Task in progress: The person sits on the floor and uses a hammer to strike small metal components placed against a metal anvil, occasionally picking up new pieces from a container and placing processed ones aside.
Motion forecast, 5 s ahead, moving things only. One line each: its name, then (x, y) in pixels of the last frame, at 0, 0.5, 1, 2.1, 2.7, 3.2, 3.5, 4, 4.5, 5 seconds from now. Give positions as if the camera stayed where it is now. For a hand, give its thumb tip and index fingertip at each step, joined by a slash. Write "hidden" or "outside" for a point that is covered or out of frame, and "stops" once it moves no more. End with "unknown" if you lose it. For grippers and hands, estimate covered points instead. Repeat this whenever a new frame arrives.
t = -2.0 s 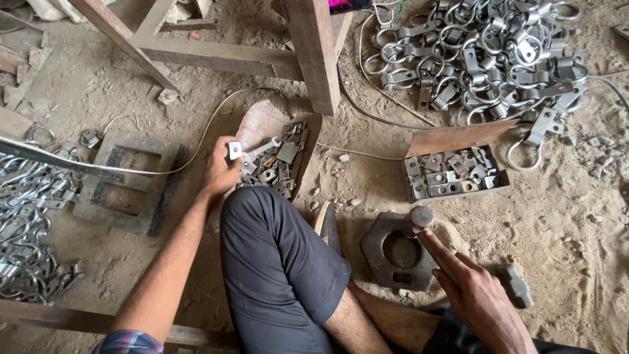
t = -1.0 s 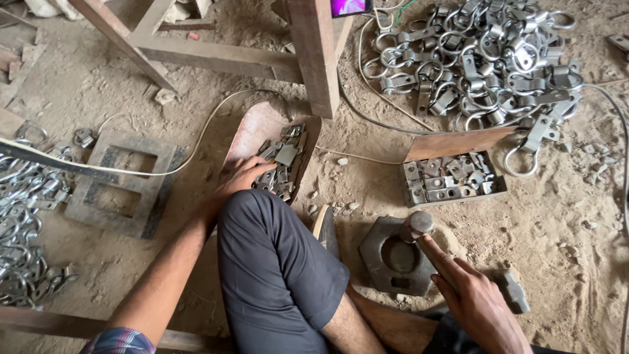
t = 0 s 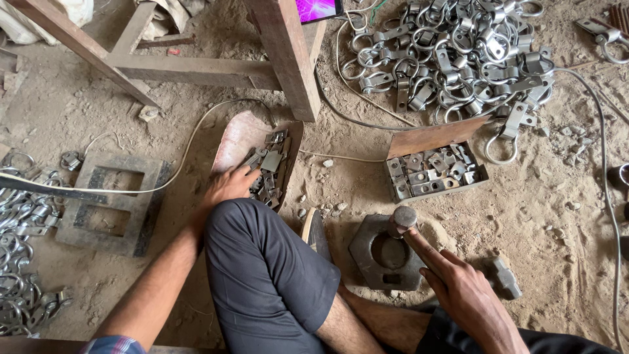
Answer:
small grey metal plate with hole: hidden hidden (243, 173) (382, 220) (385, 224) stops
left hand: (245, 191)/(255, 172) (240, 180)/(247, 171) (245, 176)/(249, 167) (382, 214)/(377, 204) (382, 219)/(378, 210) (384, 221)/(382, 213) (385, 222)/(383, 212) (385, 220)/(382, 213) stops

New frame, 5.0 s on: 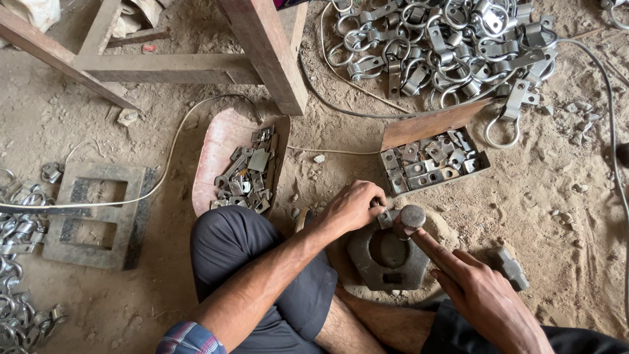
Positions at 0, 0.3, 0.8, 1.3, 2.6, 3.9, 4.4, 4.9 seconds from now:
hammer with round head and wooden handle: (416, 229) (416, 229) (418, 229) (418, 230) (402, 216) (406, 224) stops
left hand: (383, 211)/(382, 204) (383, 213)/(382, 206) (386, 214)/(385, 206) (383, 215)/(381, 208) (367, 183)/(376, 179) (381, 210)/(384, 200) (378, 208)/(383, 200) (375, 210)/(385, 203)
right hand: (429, 270)/(419, 230) (428, 272)/(418, 227) (430, 272)/(421, 225) (431, 276)/(419, 225) (416, 255)/(404, 213) (420, 268)/(409, 221) (418, 267)/(410, 221) (426, 270)/(413, 226)

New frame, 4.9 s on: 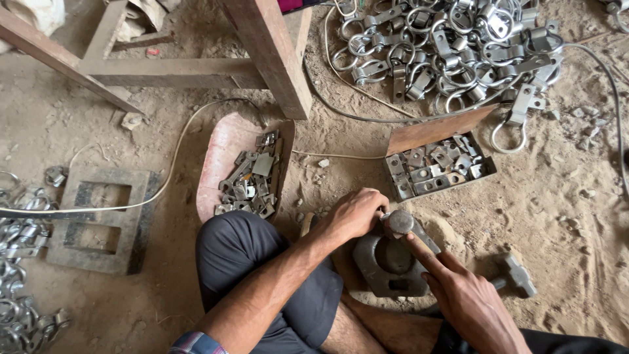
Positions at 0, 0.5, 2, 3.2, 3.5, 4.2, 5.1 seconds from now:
left hand: (375, 215)/(384, 208) (374, 216)/(386, 209) (373, 214)/(386, 210) (372, 212)/(384, 208) (371, 215)/(385, 208) (372, 212)/(386, 206) (377, 203)/(387, 199)
right hand: (426, 278)/(412, 232) (422, 277)/(415, 231) (415, 274)/(413, 229) (411, 274)/(413, 228) (414, 275)/(411, 227) (419, 274)/(411, 227) (418, 261)/(409, 228)

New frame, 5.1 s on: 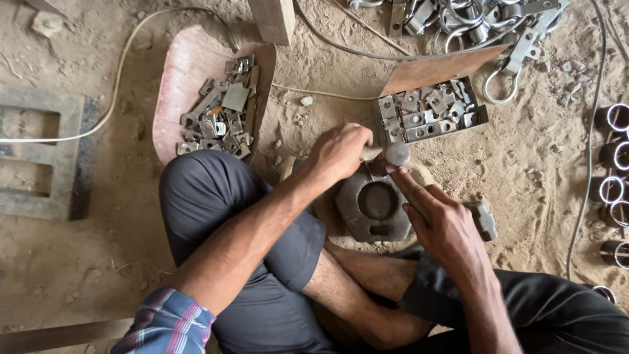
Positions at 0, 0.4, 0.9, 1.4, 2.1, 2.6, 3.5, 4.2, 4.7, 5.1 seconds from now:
hammer with round head and wooden handle: (399, 168) (416, 166) (397, 172) (398, 176) (395, 175) (398, 176) (398, 175) (397, 176) (399, 175) (426, 167)
left hand: (352, 148)/(363, 145) (351, 151)/(361, 149) (355, 158)/(370, 154) (348, 163)/(367, 157) (347, 164)/(369, 159) (352, 164)/(365, 157) (354, 165)/(372, 158) (353, 166)/(371, 158) (352, 166)/(370, 159) (357, 152)/(363, 156)
right hand: (402, 206)/(397, 173) (416, 207)/(415, 173) (406, 210)/(398, 172) (401, 218)/(398, 174) (404, 212)/(398, 173) (406, 214)/(399, 173) (405, 213)/(399, 172) (404, 213)/(399, 172) (407, 213)/(400, 172) (422, 209)/(426, 176)

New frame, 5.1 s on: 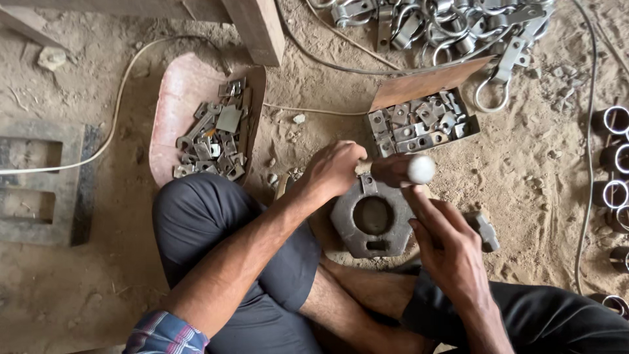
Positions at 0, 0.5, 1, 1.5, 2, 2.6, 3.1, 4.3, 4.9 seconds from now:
hammer with round head and wooden handle: (414, 181) (386, 191) (403, 199) (402, 197) (400, 194) (391, 187) (398, 184) (393, 183) (397, 192)
left hand: (350, 166)/(356, 170) (355, 174)/(371, 167) (355, 175)/(365, 178) (361, 177)/(371, 166) (349, 172)/(366, 164) (340, 151)/(351, 144) (346, 163)/(363, 154) (344, 165)/(352, 165) (360, 192)/(354, 180)
right hand: (412, 224)/(414, 191) (403, 229)/(387, 189) (415, 237)/(407, 198) (421, 233)/(407, 195) (417, 231)/(402, 192) (403, 222)/(393, 190) (406, 219)/(402, 185) (406, 222)/(398, 185) (407, 228)/(401, 190)

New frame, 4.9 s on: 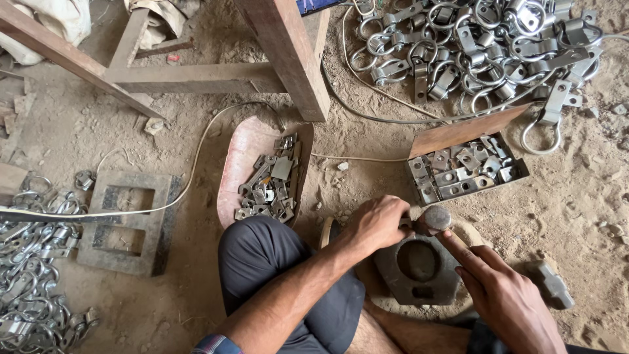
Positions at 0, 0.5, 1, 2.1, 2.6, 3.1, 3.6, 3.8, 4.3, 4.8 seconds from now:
hammer with round head and wooden handle: (440, 231) (442, 231) (442, 232) (439, 229) (448, 221) (433, 225) (432, 234) stops
left hand: (407, 231)/(401, 219) (398, 220)/(403, 205) (403, 229)/(408, 210) (404, 217)/(406, 205) (387, 190)/(402, 183) (398, 212)/(411, 203) (398, 218)/(411, 209) (399, 221)/(418, 211) stops
right hand: (453, 269)/(445, 229) (456, 272)/(447, 229) (456, 271)/(445, 229) (459, 268)/(445, 228) (459, 263)/(448, 226) (443, 264)/(432, 227) (443, 275)/(432, 229) stops

